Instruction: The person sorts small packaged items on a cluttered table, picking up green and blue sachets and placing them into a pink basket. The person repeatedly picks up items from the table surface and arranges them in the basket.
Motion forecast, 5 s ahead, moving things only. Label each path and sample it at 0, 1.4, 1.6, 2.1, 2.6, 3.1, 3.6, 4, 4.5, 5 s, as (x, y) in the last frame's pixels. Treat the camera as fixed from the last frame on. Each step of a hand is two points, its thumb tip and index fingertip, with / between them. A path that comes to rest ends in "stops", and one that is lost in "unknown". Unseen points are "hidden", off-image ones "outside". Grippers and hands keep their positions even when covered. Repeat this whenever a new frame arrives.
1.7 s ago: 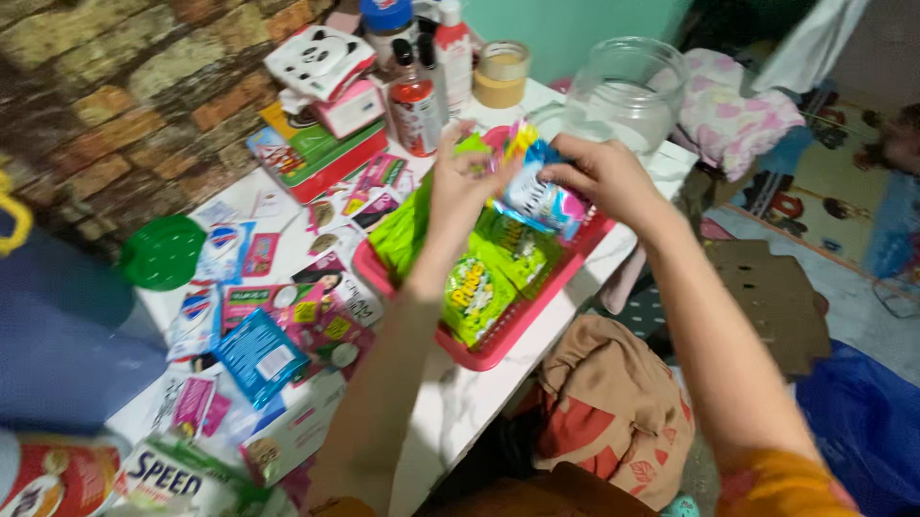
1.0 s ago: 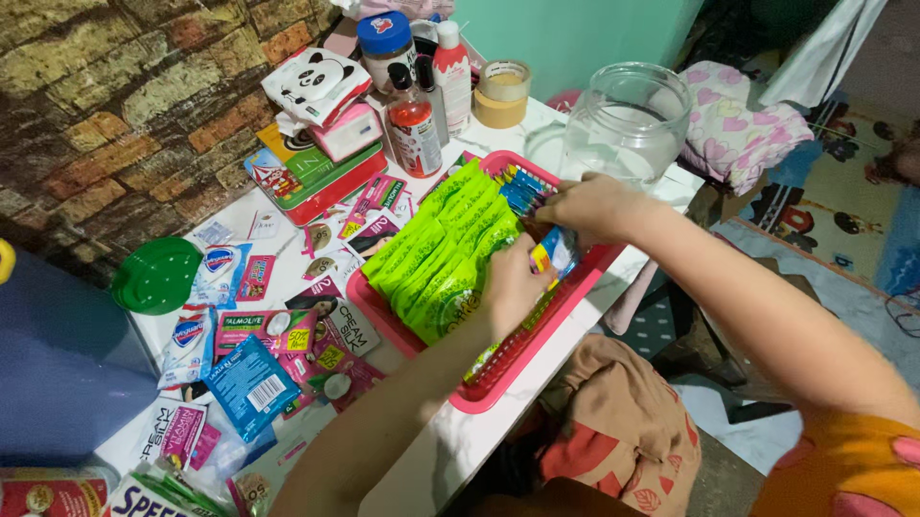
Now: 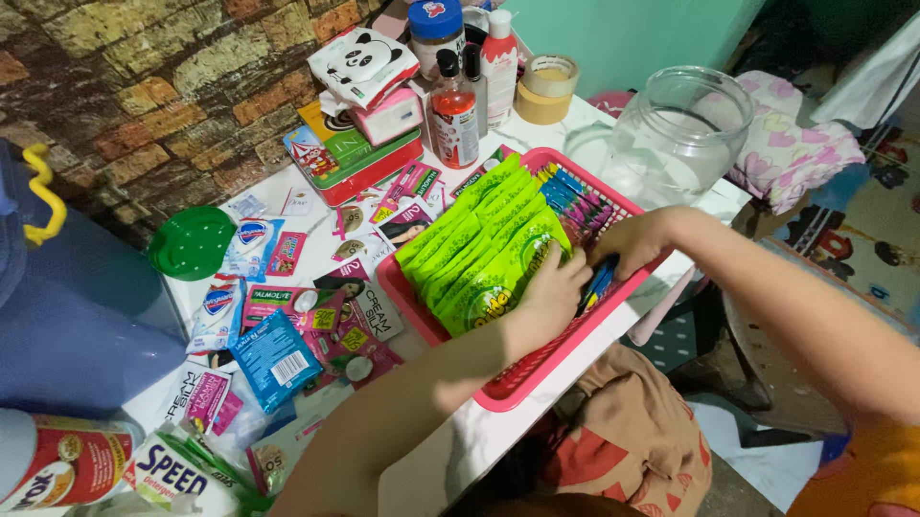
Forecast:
blue Downy sachet: (275, 359) (275, 359) (275, 359) (233, 348) (186, 336) (183, 317) (213, 309) (229, 307) (205, 311) (296, 291)
Cream Silk sachet with woman's portrait: (364, 297) (364, 297) (364, 297) (364, 297) (364, 297) (364, 297) (364, 297) (364, 297) (338, 320) hidden
pink Palmolive sachet: (484, 169) (484, 169) (484, 169) (484, 169) (484, 169) (484, 169) (480, 169) (478, 163) (399, 260) hidden
white Dove sachet: hidden hidden hidden hidden (367, 222) (321, 227) (301, 217) (301, 217) (302, 227) (322, 242)
left hand: (559, 311)/(565, 293) (400, 259)/(385, 272) (289, 302)/(254, 301) (261, 357)/(240, 325) (185, 364)/(178, 326) (205, 342)/(171, 308) (225, 337)/(201, 299) (233, 336)/(221, 301) (218, 339)/(188, 304) (259, 339)/(234, 304)
right hand: (619, 288)/(588, 278) (453, 288)/(461, 275) (355, 362)/(357, 346) (320, 288)/(336, 264) (300, 307)/(315, 279) (298, 275)/(323, 245) (400, 186)/(442, 171) (407, 175)/(459, 176) (299, 274)/(322, 251) (316, 295)/(308, 298)

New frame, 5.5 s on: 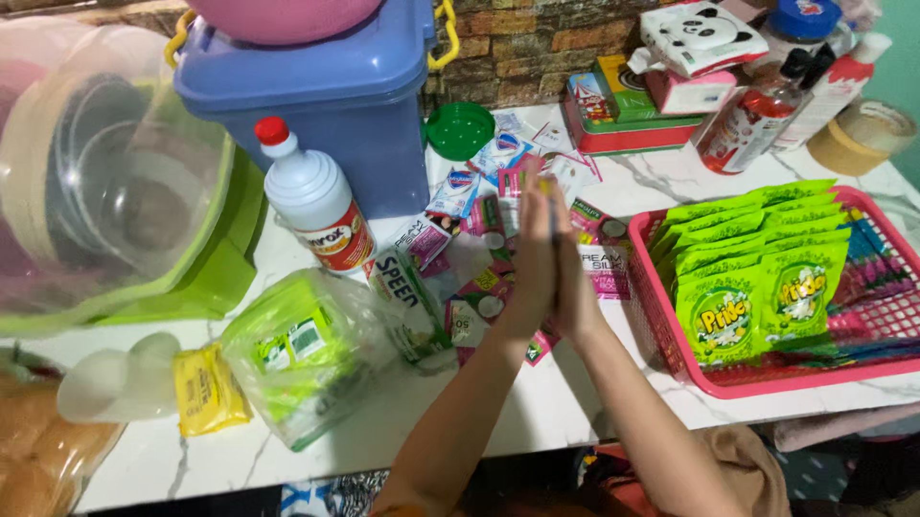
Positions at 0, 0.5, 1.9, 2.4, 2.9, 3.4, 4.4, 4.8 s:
blue Downy sachet: (548, 201) (586, 204) (822, 348) (832, 347) stops
blue-handled scissors: hidden hidden hidden hidden hidden hidden (514, 284) (566, 210)
left hand: (570, 207)/(568, 163) (580, 225)/(580, 182) (804, 348)/(801, 345) (711, 240)/(712, 235) (483, 216)/(470, 205) (516, 281)/(510, 246) (477, 306)/(489, 271) (484, 312)/(479, 275)
right hand: (562, 231)/(550, 195) (604, 221)/(565, 200) (891, 341)/(831, 321) (896, 282)/(880, 249) (515, 263)/(516, 239) (524, 231)/(528, 210) (529, 279)/(523, 260) (593, 200)/(608, 181)

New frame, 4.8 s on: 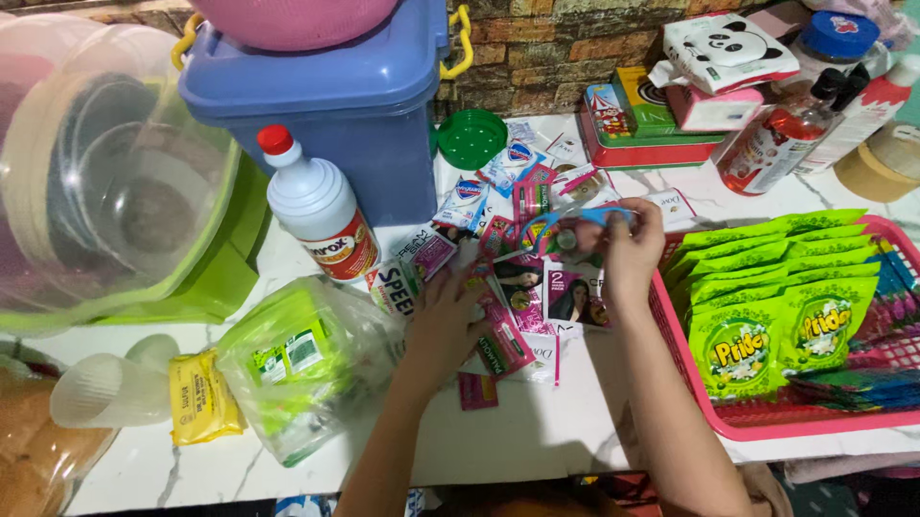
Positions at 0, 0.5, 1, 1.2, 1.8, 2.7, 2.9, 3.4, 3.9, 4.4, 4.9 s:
blue and white Calla sachet: hidden hidden (464, 298) (480, 289) (474, 237) hidden hidden (634, 234) (655, 292) (885, 327) (915, 375)
translucent pale pink packet: hidden (464, 273) (502, 255) (525, 240) (538, 226) stops
pink Palmolive sachet: (499, 337) (528, 301) stops
left hand: (487, 326)/(484, 288) (457, 321)/(463, 302) (444, 279)/(434, 283) (482, 301)/(457, 284) (447, 248)/(454, 236) (580, 250)/(615, 205) (668, 278)/(687, 224) (700, 281)/(717, 215) (677, 239)/(666, 221) (850, 311)/(820, 299) (849, 375)/(844, 368)
right hand: (605, 216)/(623, 197) (490, 282)/(487, 258) (513, 297)/(508, 268) (532, 284)/(531, 258) (559, 273)/(562, 252) (586, 263)/(624, 219) (676, 289)/(659, 229) (701, 259)/(685, 211) (672, 300)/(654, 282) outside outside

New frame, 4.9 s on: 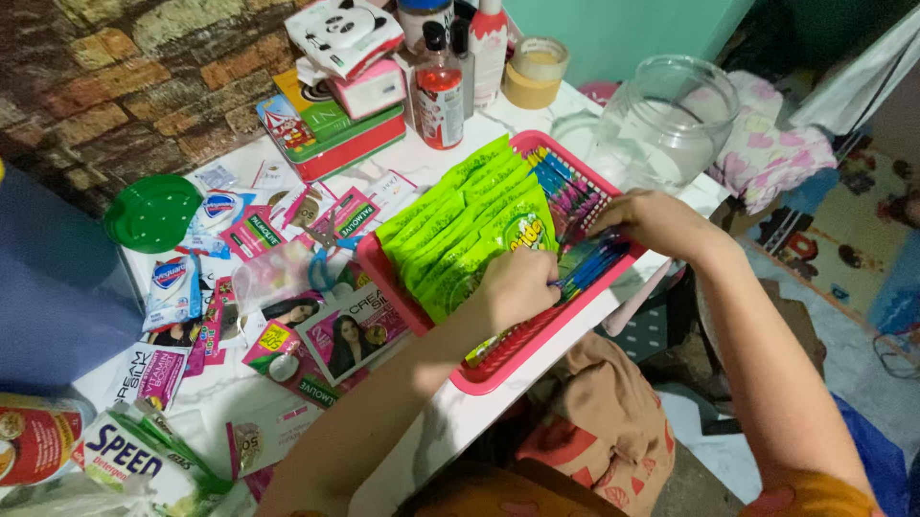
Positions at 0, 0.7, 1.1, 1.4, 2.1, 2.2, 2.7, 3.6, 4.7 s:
bunch of green Pride sachets: (464, 230) (464, 230) (464, 230) (464, 230) (464, 230) (464, 230) (464, 230) (463, 266) (469, 269)
left hand: (552, 285)/(549, 279) (560, 304)/(569, 253) (563, 265)/(555, 270) (544, 304)/(563, 264) (552, 306)/(559, 262) (556, 300)/(564, 261) (574, 289)/(566, 273) (390, 225)/(385, 218) (389, 248)/(378, 240)
right hand: (618, 236)/(587, 228) (610, 270)/(579, 245) (600, 269)/(564, 226) (607, 259)/(574, 219) (621, 255)/(589, 223) (618, 256)/(583, 224) (607, 260)/(588, 246) (434, 220)/(425, 210) (437, 242)/(427, 229)

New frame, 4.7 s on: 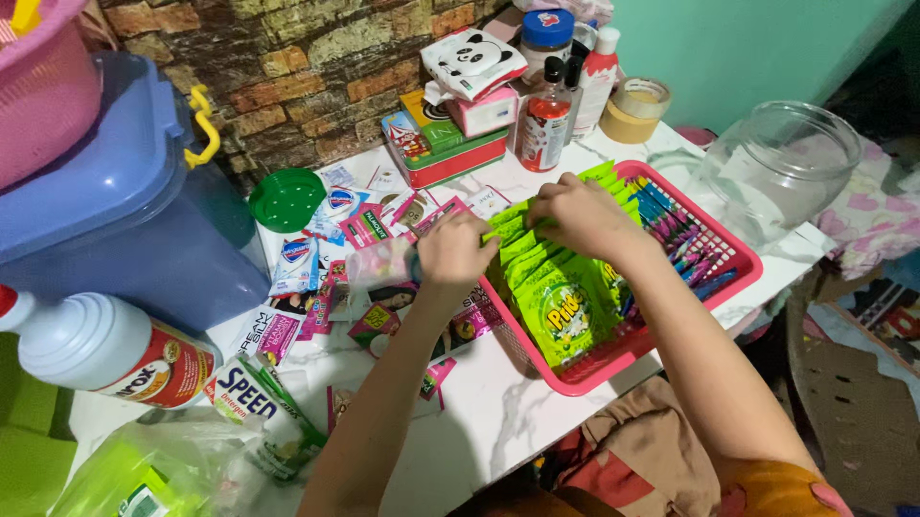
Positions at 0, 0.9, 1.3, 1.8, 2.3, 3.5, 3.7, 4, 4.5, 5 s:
bunch of green Pride sachets: (561, 270) (571, 255) stops
left hand: (499, 238)/(489, 230) (517, 252)/(503, 246) (542, 262)/(528, 269) (529, 260)/(525, 257) (516, 235)/(513, 232) (529, 260)/(518, 265) (536, 271)/(521, 270) (549, 235)/(537, 235) (564, 179)/(566, 169) (583, 189)/(571, 189)
right hand: (542, 238)/(535, 225) (555, 285)/(555, 263) (567, 274)/(567, 256) (568, 273)/(567, 250) (565, 282)/(563, 258) (584, 280)/(583, 271) (582, 288)/(576, 271) (587, 285)/(586, 276) (631, 284)/(627, 282) (629, 281)/(625, 279)

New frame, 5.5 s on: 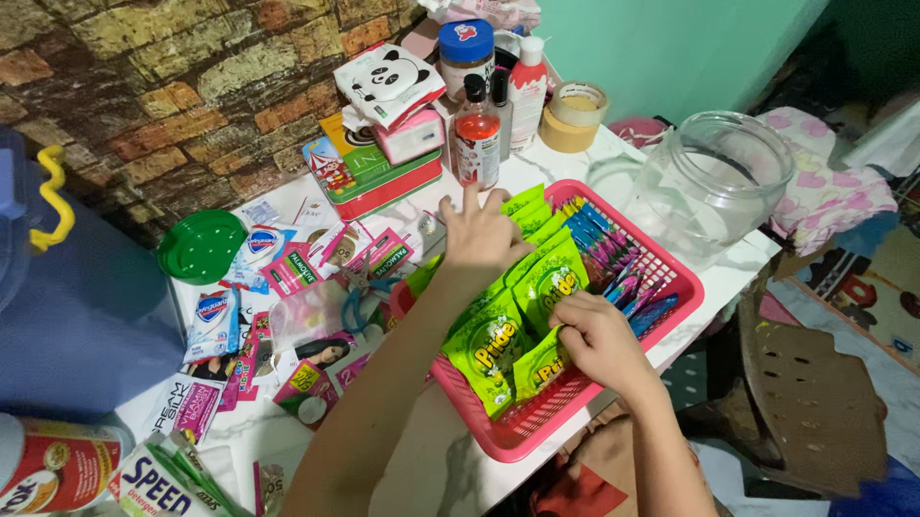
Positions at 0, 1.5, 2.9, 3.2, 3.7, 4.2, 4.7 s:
left hand: (523, 250)/(512, 245) (481, 305)/(442, 239) (487, 340)/(465, 315) (460, 322)/(450, 291) (478, 317)/(489, 306) (454, 318)/(435, 302) (447, 310)/(434, 293)
right hand: (570, 331)/(562, 326) (543, 377)/(528, 351) (512, 403)/(501, 392) (510, 423)/(510, 415) (515, 425)/(532, 416) (511, 411)/(529, 405) (503, 398)/(501, 399)

